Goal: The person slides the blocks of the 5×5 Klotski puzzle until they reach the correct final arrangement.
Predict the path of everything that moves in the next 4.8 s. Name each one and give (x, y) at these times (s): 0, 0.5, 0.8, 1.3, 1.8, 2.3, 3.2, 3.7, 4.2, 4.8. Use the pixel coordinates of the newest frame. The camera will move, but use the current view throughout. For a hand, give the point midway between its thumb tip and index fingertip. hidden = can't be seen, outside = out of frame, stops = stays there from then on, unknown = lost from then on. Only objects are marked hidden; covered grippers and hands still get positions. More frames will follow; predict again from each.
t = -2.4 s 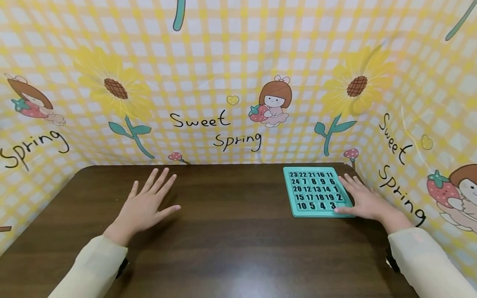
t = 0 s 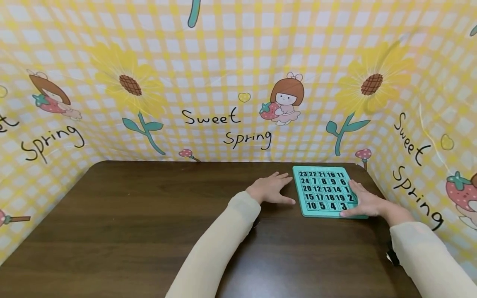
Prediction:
teal sliding number puzzle board: (327, 191) (327, 191) (325, 191) (319, 192) (311, 194) (303, 195) (281, 201) (265, 207) (254, 216) (250, 221)
left hand: (285, 188) (291, 191) (291, 193) (287, 194) (279, 196) (270, 197) (246, 204) (230, 211) (218, 220) (213, 224)

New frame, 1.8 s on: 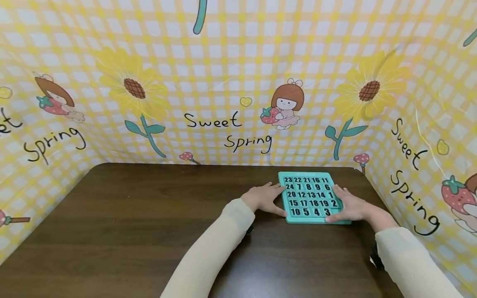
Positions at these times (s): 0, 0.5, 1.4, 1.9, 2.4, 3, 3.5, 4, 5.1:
teal sliding number puzzle board: (311, 197) (303, 198) (281, 203) (265, 210) (254, 218) (250, 223) stops
left hand: (279, 199) (270, 200) (246, 206) (230, 214) (218, 222) (213, 227) (214, 225) (234, 238) (255, 262)
right hand: (318, 200) (311, 201) (292, 206) (279, 213) (270, 222) (271, 229) unknown

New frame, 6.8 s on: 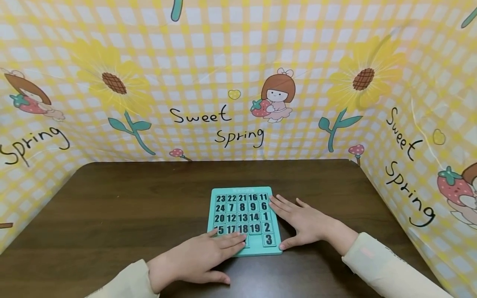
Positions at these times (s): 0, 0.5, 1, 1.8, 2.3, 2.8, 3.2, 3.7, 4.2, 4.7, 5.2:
left hand: (232, 260) (239, 259) (245, 259) (220, 259) (227, 260) unknown

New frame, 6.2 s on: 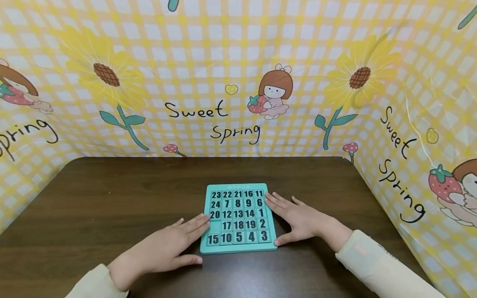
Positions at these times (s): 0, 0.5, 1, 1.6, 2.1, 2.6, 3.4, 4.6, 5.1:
left hand: (201, 239) (209, 230) (208, 238) (206, 239) (213, 219) unknown

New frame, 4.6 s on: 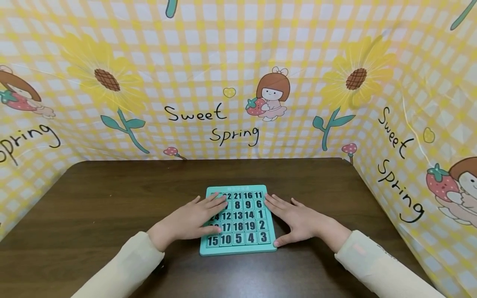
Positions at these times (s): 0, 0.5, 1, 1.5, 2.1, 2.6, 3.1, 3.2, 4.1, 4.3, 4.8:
left hand: (218, 214) (224, 206) (218, 207) (213, 208) (229, 207) (222, 207) (217, 209) (219, 209) (238, 207) (236, 207) (225, 207)

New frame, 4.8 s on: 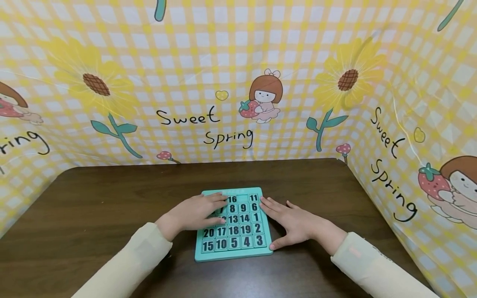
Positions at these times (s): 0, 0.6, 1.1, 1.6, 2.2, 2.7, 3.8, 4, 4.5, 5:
left hand: (220, 211) (240, 209) (243, 209) (235, 211) (243, 220) (248, 219) (246, 215) (246, 222) unknown

